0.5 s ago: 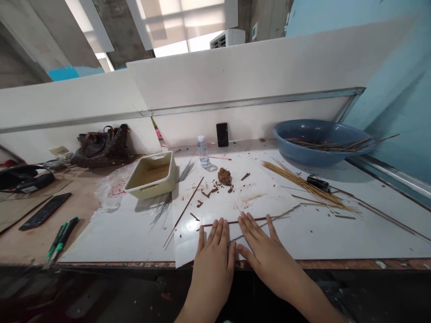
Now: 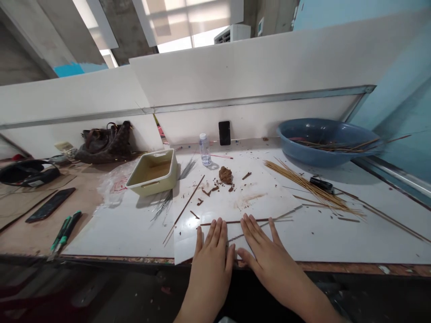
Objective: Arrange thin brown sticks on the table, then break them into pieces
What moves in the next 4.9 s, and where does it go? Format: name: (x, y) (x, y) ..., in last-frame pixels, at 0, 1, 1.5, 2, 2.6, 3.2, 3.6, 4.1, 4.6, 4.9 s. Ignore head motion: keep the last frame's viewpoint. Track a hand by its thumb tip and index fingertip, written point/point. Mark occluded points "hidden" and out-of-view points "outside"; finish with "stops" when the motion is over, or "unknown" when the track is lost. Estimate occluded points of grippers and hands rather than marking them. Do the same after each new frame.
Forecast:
thin brown paste-coated stick: (244, 222) (244, 220) (244, 220) (244, 220) (241, 213) (239, 209) (239, 210) (240, 210) stops
left hand: (230, 243)/(228, 221) (226, 241)/(224, 219) (223, 242)/(221, 219) (221, 239)/(220, 217) (220, 228)/(217, 210) (219, 221)/(214, 205) (219, 222)/(213, 207) (218, 224)/(214, 207) (218, 226)/(214, 210) (216, 230)/(213, 213)
right hand: (239, 247)/(238, 219) (242, 246)/(240, 218) (241, 246)/(242, 217) (241, 247)/(242, 218) (241, 231)/(242, 207) (239, 222)/(244, 202) (241, 224)/(243, 202) (242, 225)/(245, 202) (242, 226)/(245, 203) (244, 234)/(248, 209)

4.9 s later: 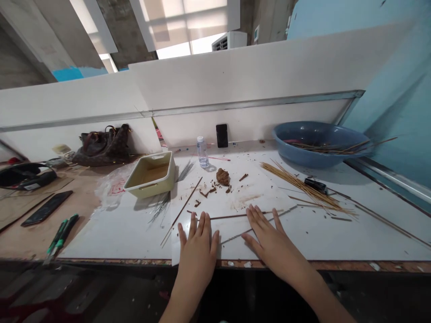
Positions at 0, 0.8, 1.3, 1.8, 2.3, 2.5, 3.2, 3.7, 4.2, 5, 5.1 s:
left hand: (213, 232)/(210, 215) (211, 238)/(207, 218) (210, 237)/(207, 218) (211, 238)/(207, 219) (210, 235)/(205, 216) (208, 242)/(205, 221) (238, 237)/(235, 213) (235, 236)/(236, 212) (232, 235)/(232, 213) (228, 236)/(226, 216) (226, 230)/(224, 212)
right hand: (241, 236)/(244, 211) (244, 243)/(245, 215) (247, 244)/(248, 214) (247, 241)/(248, 212) (247, 238)/(249, 210) (252, 248)/(252, 216) (240, 242)/(237, 213) (230, 232)/(232, 211) (230, 232)/(233, 212) (235, 238)/(235, 214) (232, 228)/(235, 208)

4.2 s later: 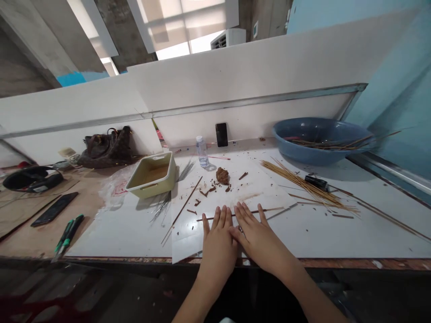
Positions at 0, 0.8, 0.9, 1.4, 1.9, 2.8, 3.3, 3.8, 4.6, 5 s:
left hand: (231, 233)/(232, 211) (228, 235)/(225, 215) (226, 229)/(224, 211) (224, 228)/(222, 209) (224, 228)/(220, 211) (222, 229)/(219, 211) (220, 224)/(216, 209) (219, 226)/(215, 210) (216, 229)/(213, 212) (217, 240)/(213, 220)
right hand: (229, 230)/(233, 210) (234, 236)/(235, 212) (231, 227)/(234, 206) (231, 225)/(236, 205) (233, 227)/(238, 207) (235, 227)/(240, 206) (234, 223)/(238, 204) (238, 226)/(241, 205) (241, 229)/(243, 207) (243, 241)/(245, 214)

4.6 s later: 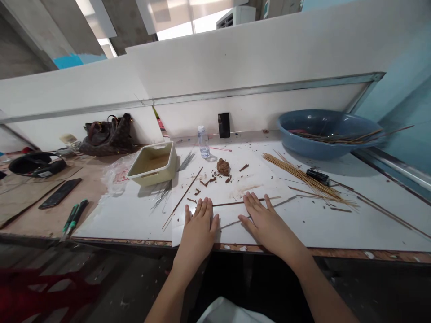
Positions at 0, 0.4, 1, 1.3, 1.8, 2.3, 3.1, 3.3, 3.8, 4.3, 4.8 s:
thin brown paste-coated stick: (236, 203) (238, 208) (236, 205) (237, 205) (235, 201) (239, 208) (240, 213) (238, 205) stops
left hand: (214, 217)/(212, 201) (215, 228)/(211, 208) (214, 222)/(210, 205) (215, 223)/(211, 206) (216, 215)/(211, 200) (232, 229)/(235, 204) (230, 233)/(230, 211) (229, 220)/(226, 201) (227, 218)/(224, 201) (229, 219)/(224, 201) (228, 219)/(221, 203)
right hand: (238, 218)/(242, 198) (240, 229)/(243, 205) (239, 223)/(242, 199) (240, 227)/(242, 200) (239, 219)/(242, 195) (230, 229)/(229, 205) (231, 236)/(231, 211) (228, 218)/(231, 199) (229, 218)/(233, 198) (233, 221)/(235, 199) (233, 220)/(235, 199)

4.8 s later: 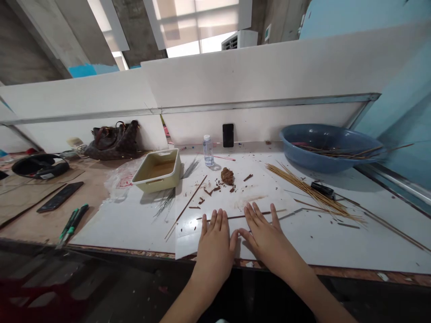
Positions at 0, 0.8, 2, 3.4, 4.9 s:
thin brown paste-coated stick: (243, 216) (243, 217) (243, 215) (239, 210) (238, 208)
left hand: (234, 230)/(226, 213) (231, 235)/(225, 215) (227, 232)/(224, 213) (226, 219)/(217, 204) (223, 221)/(216, 205)
right hand: (239, 231)/(241, 209) (241, 235)/(243, 212) (244, 232)/(246, 208) (245, 219)/(248, 200) (243, 218)/(250, 200)

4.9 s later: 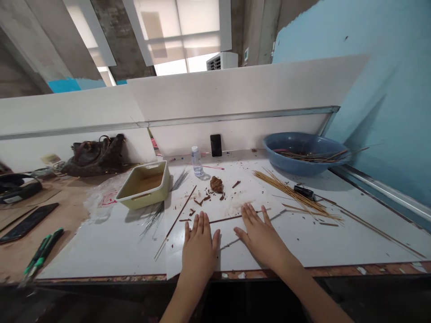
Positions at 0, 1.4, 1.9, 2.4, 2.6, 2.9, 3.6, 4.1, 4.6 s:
thin brown paste-coated stick: (229, 218) (235, 224) (234, 221) (236, 227) (233, 227) (233, 229) (232, 221) stops
left hand: (214, 233)/(206, 217) (227, 243)/(226, 222) (224, 240)/(222, 222) (224, 245)/(219, 225) (222, 244)/(218, 224) (221, 248)/(217, 227) (216, 234)/(212, 219) (217, 236)/(213, 220) (216, 240)/(212, 222)
right hand: (233, 228)/(240, 209) (225, 243)/(228, 221) (227, 241)/(226, 219) (231, 247)/(231, 223) (232, 246)/(230, 222) (231, 248)/(232, 223) (227, 235)/(232, 214) (230, 237)/(233, 216) (232, 243)/(235, 219)

